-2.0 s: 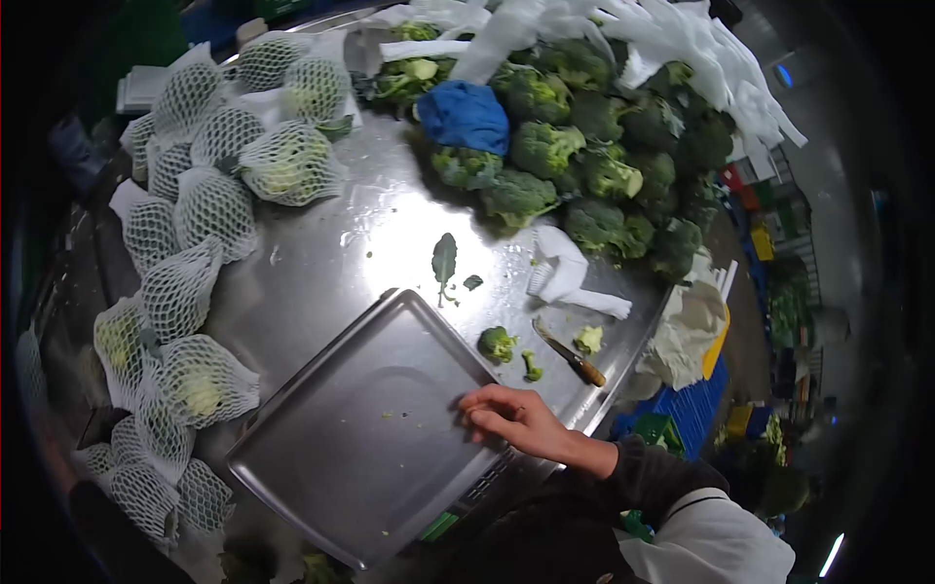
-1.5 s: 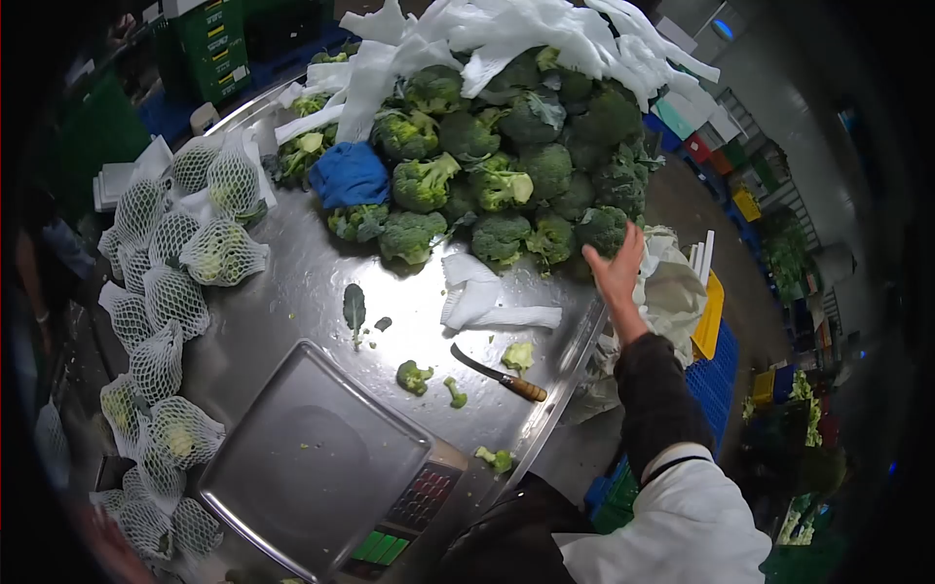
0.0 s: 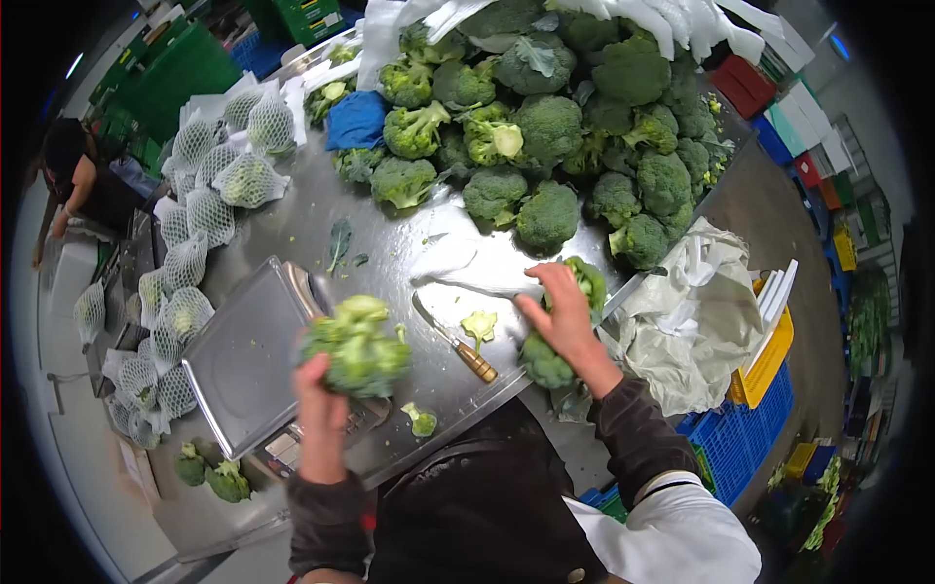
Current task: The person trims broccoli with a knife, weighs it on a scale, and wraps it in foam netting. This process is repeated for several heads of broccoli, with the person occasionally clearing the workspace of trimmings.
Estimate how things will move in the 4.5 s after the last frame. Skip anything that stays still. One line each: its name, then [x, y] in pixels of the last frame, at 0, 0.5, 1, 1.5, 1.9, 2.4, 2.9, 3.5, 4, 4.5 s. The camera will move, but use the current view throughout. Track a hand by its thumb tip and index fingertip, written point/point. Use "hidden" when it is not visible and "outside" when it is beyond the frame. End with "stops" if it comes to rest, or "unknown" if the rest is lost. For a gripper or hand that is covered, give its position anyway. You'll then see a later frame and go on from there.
broccoli head: [355, 350] [223, 382] [222, 382] [222, 382] [222, 382] [222, 382] [222, 382] [249, 464] [259, 415] [150, 286]
leafy broccoli head: [548, 358] [496, 342] stops
white foam net sleeve: [475, 280] [454, 273] [329, 384] [350, 404] [431, 406] [316, 448] [231, 421] [231, 478] [249, 420] [150, 284]
white foam net sleeve: [450, 260] [445, 254] [292, 293] [339, 297] stops
left hand: [323, 355]/[320, 322] [225, 391]/[190, 367] [312, 378]/[315, 357] [343, 383]/[340, 374] [322, 381]/[340, 363] [249, 438]/[256, 433] [229, 440]/[232, 431] [206, 457]/[223, 431] [240, 422]/[250, 397] [142, 318]/[152, 300]
right hand: [527, 294]/[536, 272] [488, 287]/[492, 267] [352, 423]/[348, 405] [372, 393]/[380, 366] [337, 352]/[331, 349] [294, 409]/[294, 408] [223, 401]/[215, 391] [216, 444]/[231, 451] [274, 405]/[267, 421] [497, 323]/[513, 284]

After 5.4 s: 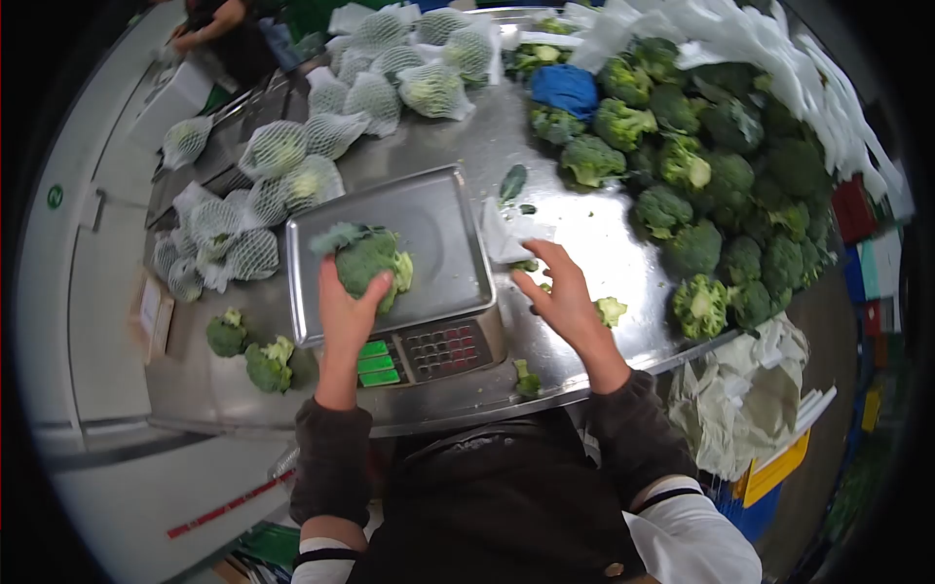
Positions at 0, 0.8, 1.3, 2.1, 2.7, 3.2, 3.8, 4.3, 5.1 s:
leafy broccoli head: [370, 264] [359, 259] [361, 253] [500, 288] [534, 281] [532, 275] [547, 272] [549, 306] [541, 323]
curved knife with wooden handle: hidden [585, 320] [591, 317] [536, 314] [628, 335] [610, 335] [612, 351] [621, 336] [598, 290]
left hand: [385, 277]/[339, 246] [314, 275]/[287, 257] [363, 281]/[320, 222] [500, 299]/[487, 265] [539, 304]/[532, 260] [555, 323]/[513, 236] [569, 309]/[543, 244] [572, 308]/[554, 284] [557, 333]/[540, 309]
right hand: [520, 275]/[529, 244] [591, 355]/[607, 338] [601, 348]/[604, 337] [550, 346]/[560, 331] [619, 344]/[625, 344] [615, 361]/[623, 358] [614, 377]/[617, 380] [636, 355]/[647, 345] [577, 320]/[581, 301]

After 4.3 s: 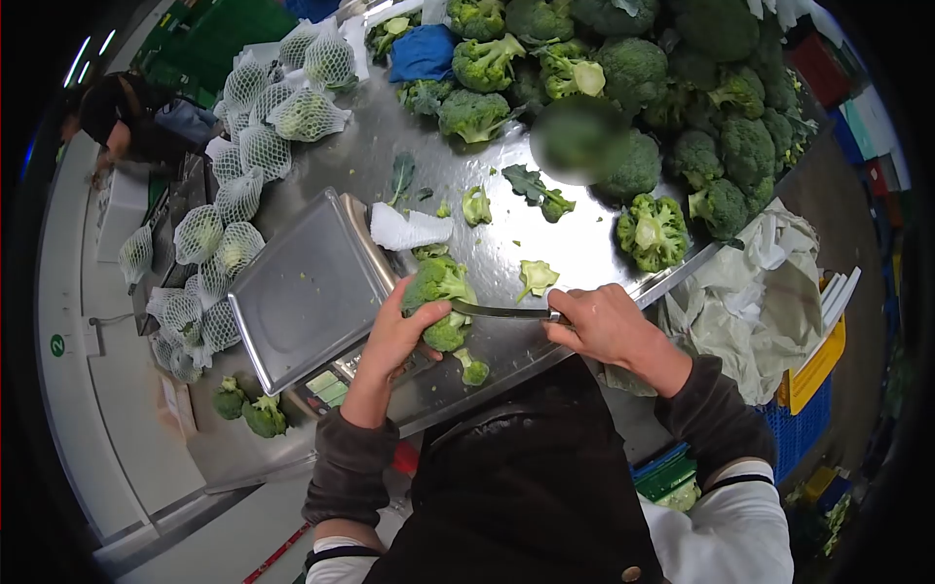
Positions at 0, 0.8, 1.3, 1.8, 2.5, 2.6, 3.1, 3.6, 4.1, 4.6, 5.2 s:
leafy broccoli head: [440, 301] [436, 321] [281, 305] [284, 307] [284, 307] [284, 307] [284, 307] [292, 289] [301, 292] [292, 297] [295, 300]
small broccoli head: [229, 397] [229, 397] [229, 397] [229, 397] [225, 398] [230, 396] [198, 396] [242, 367] [261, 350] stops
curved knife with wooden handle: [520, 314] [469, 275] [508, 294] [535, 281] [475, 264] [475, 273] [439, 301] [307, 273] [307, 254] [292, 268] [297, 269]
left hand: [446, 303]/[436, 277] [435, 335]/[430, 307] [293, 329]/[255, 290] [273, 342]/[227, 316] [223, 390]/[212, 404] [228, 389]/[215, 399] [197, 407]/[177, 373] [260, 379]/[212, 349] [245, 388]/[195, 353] [263, 382]/[210, 341] [270, 384]/[216, 344]
right hand: [552, 327]/[566, 310] [453, 314]/[462, 288] [502, 307]/[508, 279] [526, 291]/[531, 280] [458, 298]/[461, 285] [456, 306]/[461, 293] [414, 320]/[412, 297] [285, 318]/[284, 258] [289, 323]/[295, 260] [284, 331]/[285, 269] [293, 336]/[288, 270]

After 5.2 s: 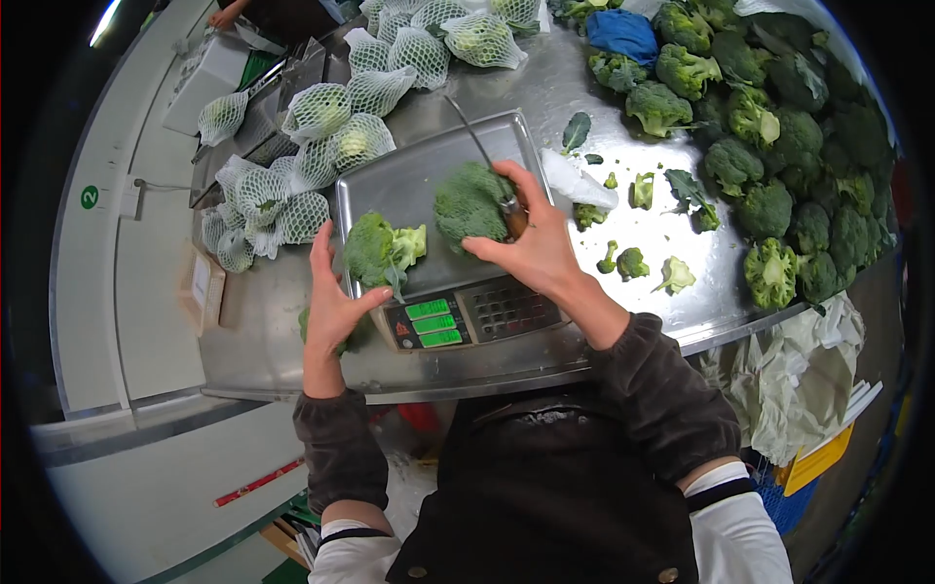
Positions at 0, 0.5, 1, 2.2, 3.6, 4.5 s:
leafy broccoli head: [472, 206] [616, 265] [605, 271] stops
small broccoli head: [383, 250] [385, 245] [430, 233] [465, 227] [416, 242] [434, 231]
curved knife with wooden handle: [494, 172] [642, 249] hidden [719, 250] stops
small broccoli floret: [631, 263] [631, 263] [631, 263] [615, 280] [476, 249] [468, 240]
left hand: [389, 293]/[327, 226] [395, 266]/[357, 215] [433, 256]/[396, 204] [618, 288]/[614, 261] [412, 283]/[373, 234] [436, 278]/[421, 212]
right hand: [475, 243]/[499, 167] [615, 295]/[648, 244] [687, 285]/[701, 270] [658, 286]/[635, 250] [496, 273]/[491, 225] [480, 272]/[473, 233]

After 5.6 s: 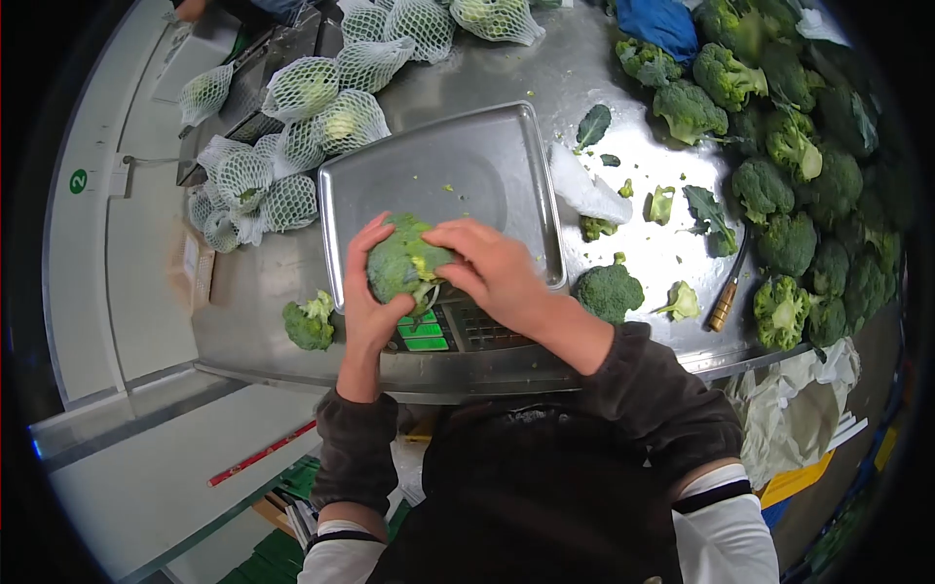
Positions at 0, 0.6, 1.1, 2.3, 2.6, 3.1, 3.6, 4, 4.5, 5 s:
small broccoli head: [405, 264] [412, 259] [411, 269] [436, 232] [436, 232] [436, 232] [436, 232] [436, 232] [436, 232] [421, 366]
white foam net sleeve: [587, 188] [587, 188] [587, 188] [626, 213] [556, 282] [579, 327] [622, 360] [498, 320] [457, 283] [419, 364]
small broccoli floret: [431, 263] [436, 257] hidden [474, 227] [474, 227] [474, 227] [474, 227] [474, 227] [474, 227] hidden
left hand: [406, 294]/[388, 228] [416, 290]/[405, 227] [420, 289]/[404, 230] [525, 325]/[500, 267] [548, 279]/[550, 253] [567, 319]/[572, 302] [567, 321]/[563, 285] [398, 297]/[412, 298] [385, 278]/[387, 263] [340, 300]/[400, 294]
right hand: [446, 272]/[434, 238] [422, 201]/[405, 181] [397, 233]/[394, 224] [629, 266]/[635, 236] [607, 345]/[600, 329] [625, 285]/[628, 243] [575, 308]/[568, 283] [527, 328]/[498, 335] [515, 247]/[511, 230] [494, 301]/[469, 318]

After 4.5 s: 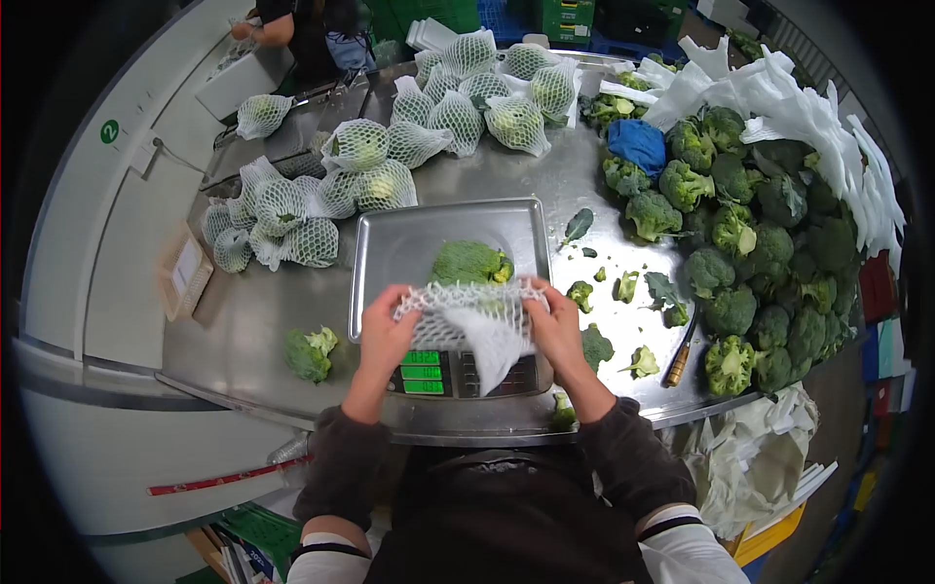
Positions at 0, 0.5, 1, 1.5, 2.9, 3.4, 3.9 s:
small broccoli head: [467, 267] [463, 358] [475, 390] [464, 379] [309, 155] [308, 169] [308, 169]
white foam net sleeve: [475, 321] [454, 364] [472, 397] [457, 386] [311, 155] [310, 169] [310, 169]
left hand: [419, 307]/[420, 297] [402, 300]/[452, 303] [432, 380]/[465, 375] [439, 373]/[454, 353] [307, 165]/[301, 166] [285, 200]/[293, 204] [312, 315]/[298, 295]
right hand: [525, 296]/[520, 287] [519, 318]/[497, 333] [521, 366]/[505, 378] [522, 368]/[507, 365] [436, 308]/[435, 292] [469, 336]/[463, 327] [657, 360]/[676, 339]

